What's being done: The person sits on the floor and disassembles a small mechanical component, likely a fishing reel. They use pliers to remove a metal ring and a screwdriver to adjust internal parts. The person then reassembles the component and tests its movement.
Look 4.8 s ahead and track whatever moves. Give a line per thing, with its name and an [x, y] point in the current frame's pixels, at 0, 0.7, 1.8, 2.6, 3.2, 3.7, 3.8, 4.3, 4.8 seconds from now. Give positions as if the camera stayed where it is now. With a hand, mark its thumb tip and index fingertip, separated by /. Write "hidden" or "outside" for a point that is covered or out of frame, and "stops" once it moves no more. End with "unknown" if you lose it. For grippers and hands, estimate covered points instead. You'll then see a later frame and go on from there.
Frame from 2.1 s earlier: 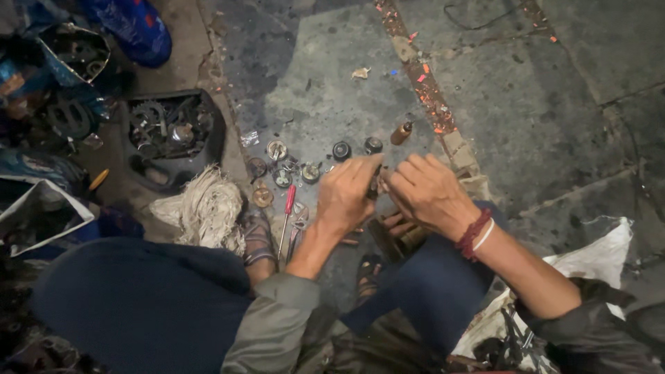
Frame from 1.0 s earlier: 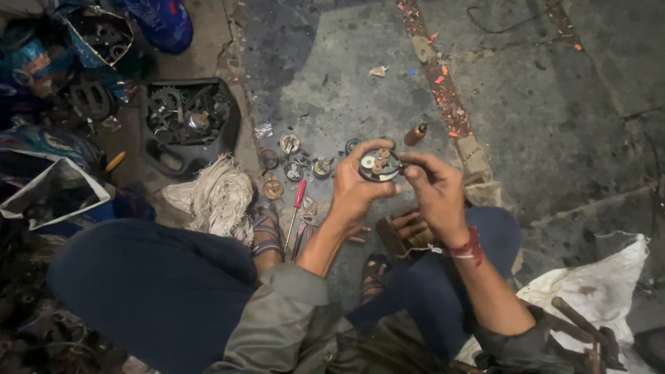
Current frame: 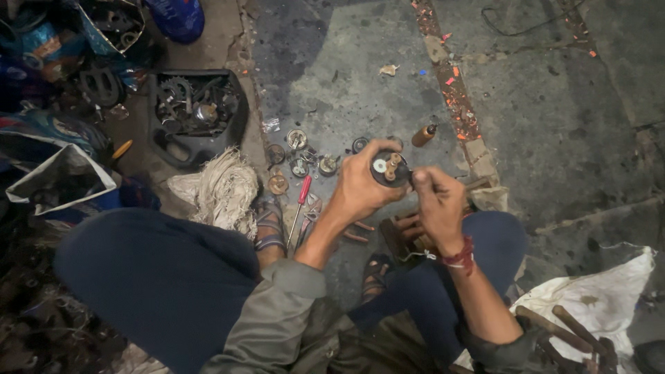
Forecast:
round black bell mechanism with gears: [390, 168] [385, 172] [396, 180] [391, 180] [392, 193] [395, 189] [395, 193] [395, 187] [393, 186]
left hand: [409, 187]/[396, 147] [397, 196]/[398, 158] [391, 178]/[394, 138] [391, 189]/[395, 132] [399, 218]/[410, 151] [391, 201]/[401, 140] [395, 207]/[407, 144] [396, 201]/[400, 137] [384, 200]/[395, 136]
right hand: [419, 173]/[410, 174] [416, 177]/[406, 175] [397, 191]/[402, 166] [405, 191]/[411, 169] [414, 200]/[400, 191] [410, 195]/[402, 180] [415, 196]/[402, 188] [408, 195]/[402, 178] [410, 184]/[412, 176]

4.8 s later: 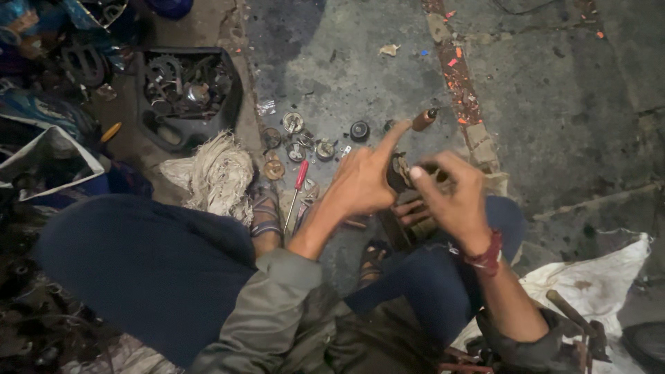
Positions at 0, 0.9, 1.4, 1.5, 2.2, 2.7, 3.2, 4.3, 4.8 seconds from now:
round black bell mechanism with gears: [400, 172] [400, 180] [391, 159] [390, 159] [385, 152] [383, 148] [387, 152] stops
left hand: [390, 187]/[404, 119] [399, 190]/[408, 124] [396, 188]/[410, 134] [397, 188]/[410, 136] [399, 179]/[401, 137] [396, 170]/[394, 133] [399, 172]/[400, 134] [402, 173]/[401, 138] [396, 176]/[400, 142]

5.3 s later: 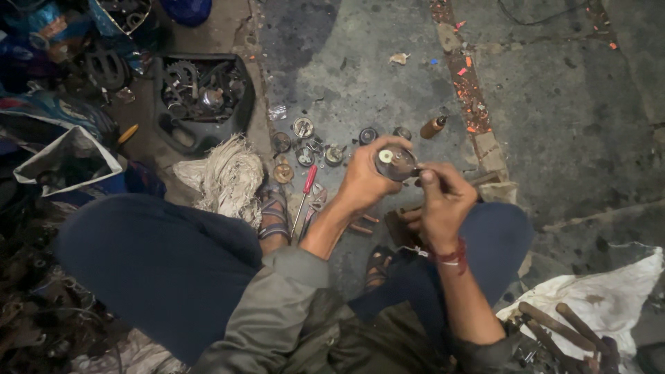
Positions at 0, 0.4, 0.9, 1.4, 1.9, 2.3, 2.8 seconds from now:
left hand: [402, 185]/[409, 149] [410, 180]/[406, 139] [418, 180]/[410, 137] [424, 180]/[405, 132] [414, 180]/[408, 134] [410, 175]/[403, 130] [405, 175]/[405, 132]
right hand: [424, 175]/[420, 171] [427, 164]/[420, 172] [438, 165]/[430, 166] [437, 166]/[431, 168] [437, 164]/[432, 165] [435, 167]/[428, 168] [431, 165]/[426, 167]

